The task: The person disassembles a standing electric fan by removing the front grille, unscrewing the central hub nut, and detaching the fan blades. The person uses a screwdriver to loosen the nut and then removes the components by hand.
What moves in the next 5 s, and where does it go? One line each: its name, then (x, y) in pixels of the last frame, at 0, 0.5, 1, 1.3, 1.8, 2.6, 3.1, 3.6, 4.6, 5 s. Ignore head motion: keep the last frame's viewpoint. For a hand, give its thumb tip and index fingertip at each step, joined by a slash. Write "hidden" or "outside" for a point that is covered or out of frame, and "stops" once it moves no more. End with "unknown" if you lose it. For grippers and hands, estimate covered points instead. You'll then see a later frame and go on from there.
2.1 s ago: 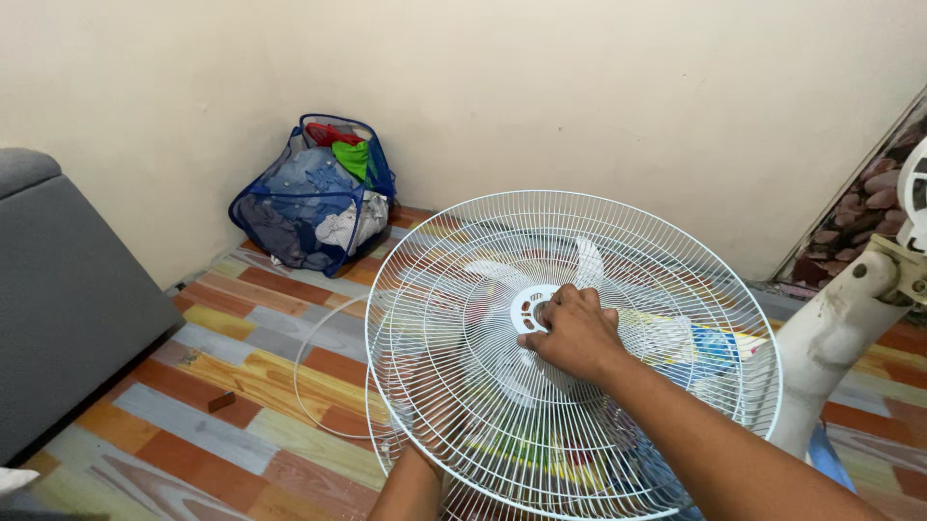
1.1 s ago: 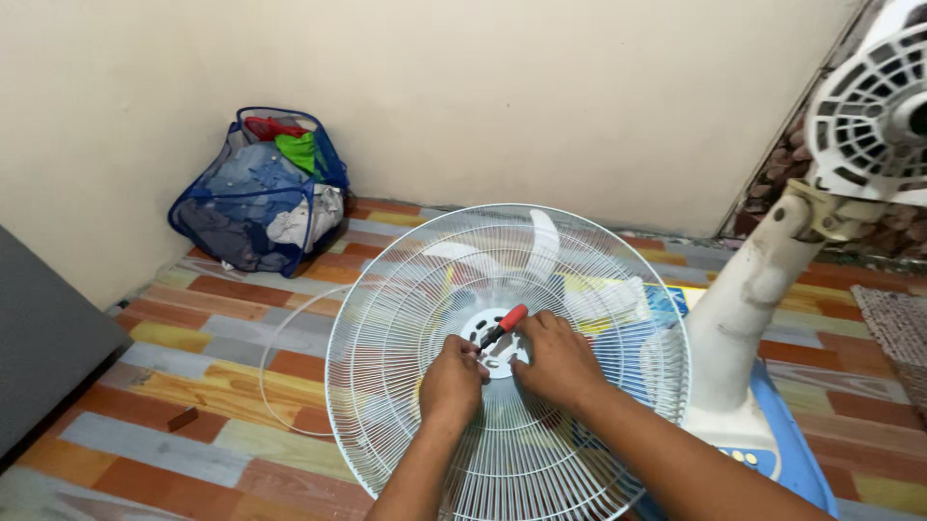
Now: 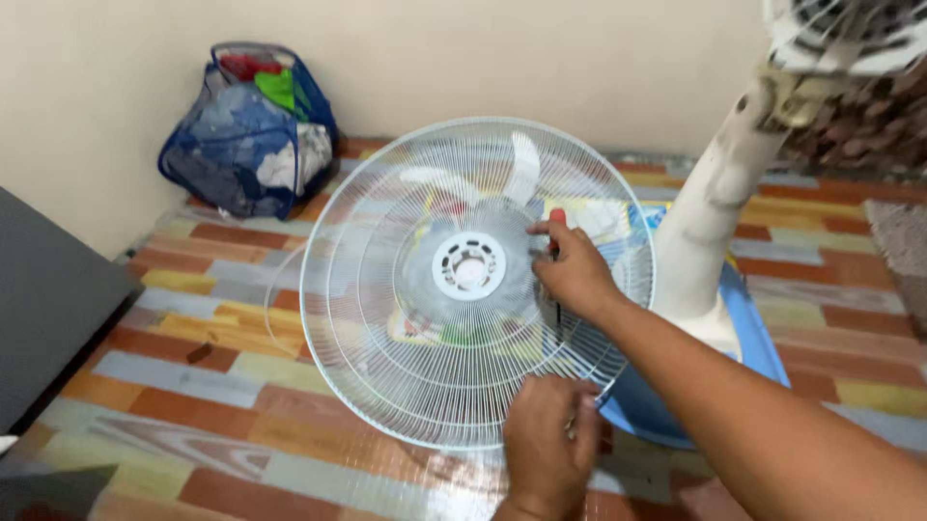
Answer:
white wire rear fan grille: (469, 266) (465, 274) (476, 301) (488, 292) (494, 262) (491, 261) (485, 263) (486, 263) (477, 264) (474, 270)
red-handled screwdriver: (556, 253) (571, 227) (593, 343) (597, 345) (592, 247) (592, 238) (594, 239) (597, 239) (589, 245) (590, 256)
left hand: (584, 400)/(587, 396) (622, 470)/(617, 458) (591, 443)/(571, 402) (591, 444)/(575, 391) (580, 445)/(571, 403) (576, 445)/(572, 424) (576, 466)/(579, 452) (577, 421)/(575, 407) (597, 414)/(588, 400) (599, 398)/(587, 384)
right hand: (536, 267)/(531, 232) (551, 268)/(546, 228) (563, 289)/(570, 296) (570, 287)/(568, 295) (559, 278)/(564, 233) (563, 276)/(569, 231) (565, 274)/(573, 231) (566, 273)/(576, 231) (561, 270)/(568, 235) (563, 280)/(575, 240)

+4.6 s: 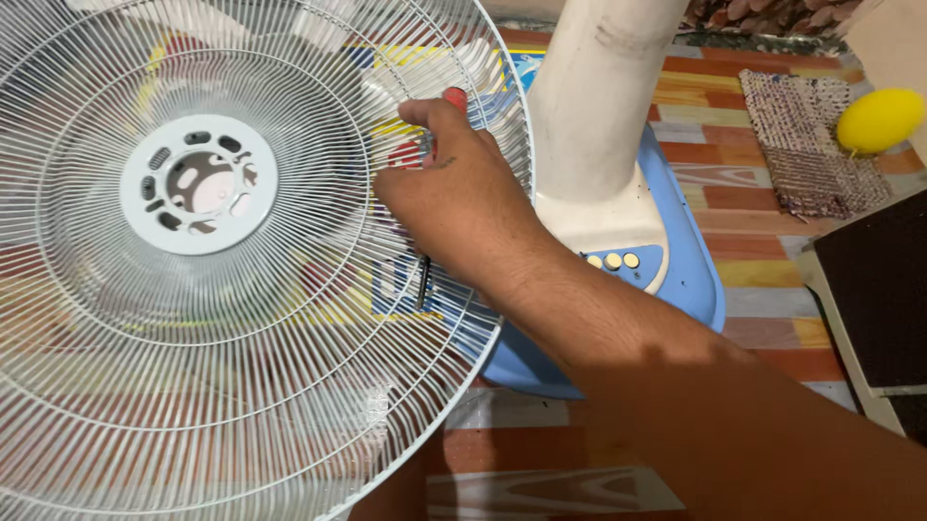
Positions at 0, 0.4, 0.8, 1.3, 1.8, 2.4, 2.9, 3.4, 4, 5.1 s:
white wire rear fan grille: (198, 184) (213, 196) (204, 174) (181, 185) (86, 153) (52, 178) (74, 195) (86, 210) (80, 200) (81, 201)
red-handled screwdriver: (446, 133) (451, 156) (439, 143) (438, 204) (454, 203) (448, 161) (399, 102) (397, 126) (330, 126) hidden
white plastic ring lock nut: hidden hidden hidden (354, 215) (371, 154) (363, 133) (336, 84) (342, 100) (283, 132) (464, 70)
round white blade cap nut: hidden hidden hidden (270, 359) (377, 229) (347, 208) (318, 167) hidden hidden (502, 179)
left hand: (487, 373)/(477, 355) (487, 358)/(473, 339) (493, 357)/(475, 332) (275, 212)/(344, 221) (324, 142)/(361, 146) (297, 88)/(355, 100) (281, 52)/(339, 47) (289, 82)/(321, 68) (283, 96)/(311, 96) (479, 114)/(421, 50)
right hand: (391, 187)/(409, 117) (403, 207)/(424, 127) (415, 216)/(405, 132) (405, 240)/(397, 153) (414, 256)/(403, 147) (392, 208)/(406, 90) (338, 145)/(316, 80) (325, 115)/(326, 121) (313, 169)/(326, 188) (472, 44)/(453, 105)

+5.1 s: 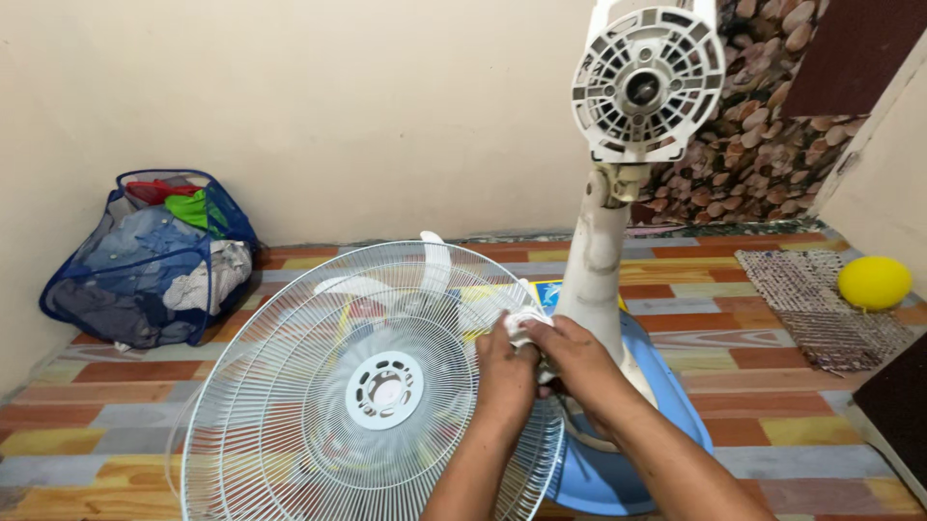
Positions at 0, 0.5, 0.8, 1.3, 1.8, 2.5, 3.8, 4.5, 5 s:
white plastic ring lock nut: (524, 324) (604, 351) (586, 354) (582, 342) (583, 349) (575, 354) (590, 361) (597, 362) (602, 363)
round white blade cap nut: (545, 370) (610, 383) (593, 388) (591, 377) hidden hidden hidden (597, 359) (588, 382)
white fan stand with motor and blue base: (597, 253) (597, 253) (594, 253) (573, 243) stops
left hand: (533, 341)/(504, 312) (564, 423)/(533, 352) (558, 425)/(542, 362) (573, 442)/(558, 373) (580, 387)/(568, 359) (566, 413)/(551, 354) (579, 406)/(575, 342) (584, 387)/(571, 333) (582, 392)/(571, 340)
right hand: (528, 323)/(522, 338) (593, 354)/(596, 356) (573, 364)/(572, 350) (576, 349)/(567, 344) (574, 354)/(579, 350) (565, 350)/(572, 349) (578, 360)/(597, 353) (598, 344)/(585, 363) (610, 366)/(613, 347)

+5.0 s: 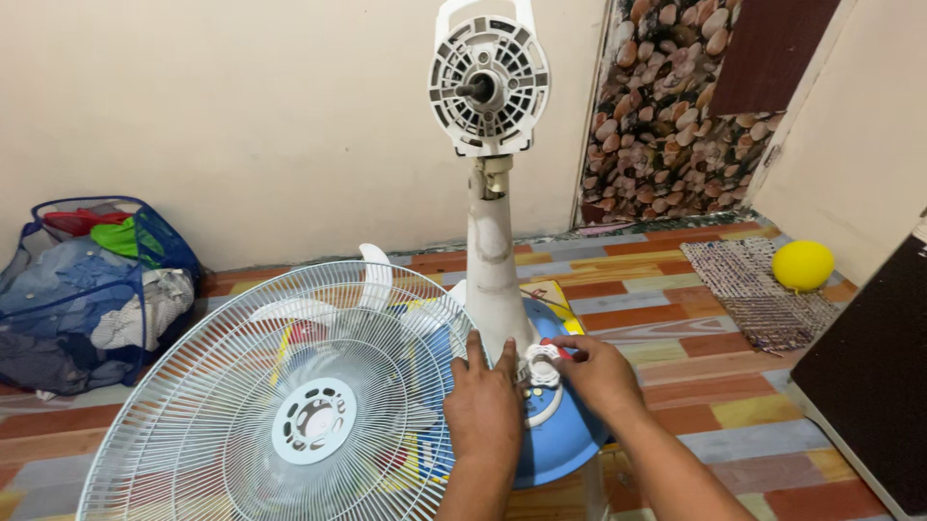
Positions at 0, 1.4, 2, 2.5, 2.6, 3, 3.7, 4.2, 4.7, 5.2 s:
white wire rear fan grille: (314, 421) (324, 414) (331, 404) (331, 403) (329, 402) (316, 382) (316, 294) (286, 309) (273, 316) (339, 218)
red-handled screwdriver: (566, 355) (511, 340) (505, 342) (506, 336) (503, 337) (510, 320) (640, 206) (616, 204) (589, 205) (681, 142)
left hand: (521, 390)/(509, 339) (474, 378)/(463, 338) (369, 405)/(331, 376) (356, 403)/(349, 370) (356, 399)/(348, 364) (347, 379)/(336, 345) (354, 302)/(336, 250) (337, 312)/(301, 260) (315, 320)/(280, 268) (376, 227)/(359, 164)
right hand: (552, 361)/(556, 342) (490, 349)/(497, 340) (496, 353)/(510, 342) (491, 343)/(508, 340) (494, 343)/(509, 334) (491, 324)/(503, 309) (581, 202)/(590, 180) (560, 197)/(565, 176) (537, 194)/(541, 175) (627, 130)/(635, 112)

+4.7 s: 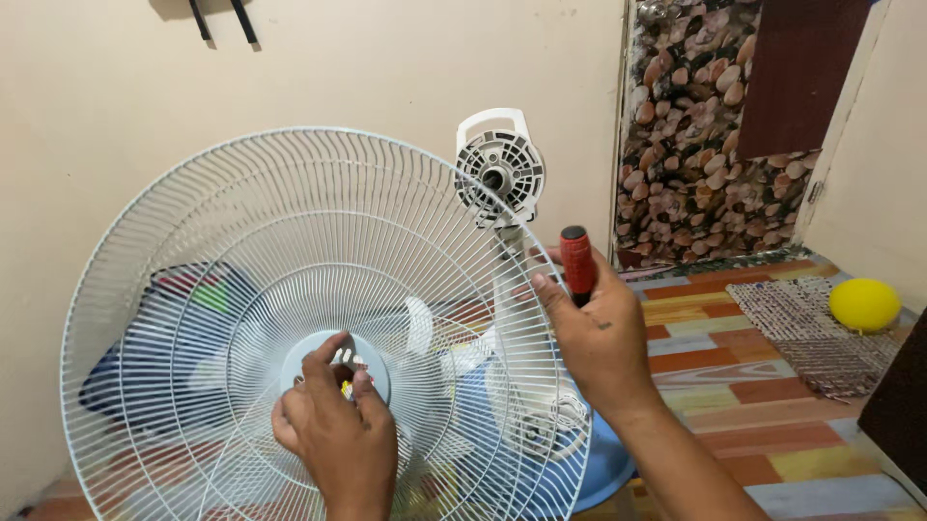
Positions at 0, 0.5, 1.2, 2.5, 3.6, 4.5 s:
white wire rear fan grille: (335, 379) (383, 301) (502, 223) (508, 225) (512, 211) (506, 209)
red-handled screwdriver: (579, 284) (654, 228) (794, 211) (774, 214) (763, 217) (765, 206)
left hand: (365, 380)/(339, 338) (412, 303)/(398, 257) (522, 231)/(511, 192) (524, 219)/(521, 195) (525, 205)/(523, 182) (518, 209)/(514, 205)
right hand: (536, 277)/(540, 259) (607, 222)/(616, 205) (737, 200)/(751, 187) (729, 198)/(738, 186) (717, 205)/(726, 196) (720, 189)/(734, 180)

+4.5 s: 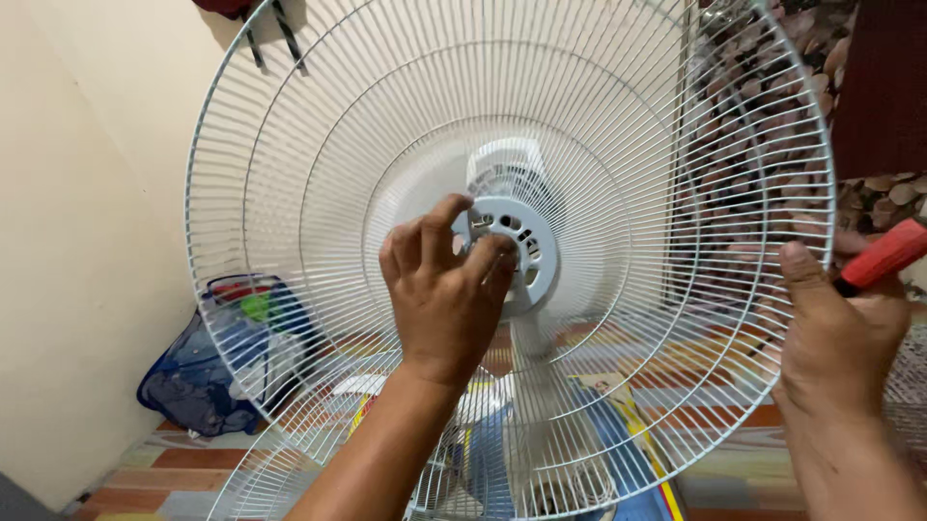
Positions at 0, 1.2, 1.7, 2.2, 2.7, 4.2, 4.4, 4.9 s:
white wire rear fan grille: (498, 256) (499, 251) (496, 250) (509, 249) (494, 250) (512, 273) (496, 272) (492, 271)
red-handled screwdriver: (860, 274) (861, 269) (845, 284) (845, 298) (835, 278) (837, 265) (790, 263) (816, 206)
left hand: (509, 258)/(502, 254) (503, 248)/(491, 257) (488, 241)/(489, 237) (516, 243)/(499, 227) (501, 254)/(475, 205) (500, 278)/(500, 280) (489, 276)/(490, 274) (485, 265)/(488, 271)
right hand: (791, 245)/(814, 232) (785, 243)/(797, 236) (775, 257)/(793, 254) (774, 265)/(798, 254) (774, 248)/(809, 240) (773, 251)/(805, 256) (762, 246)/(804, 222) (751, 191)/(756, 209)

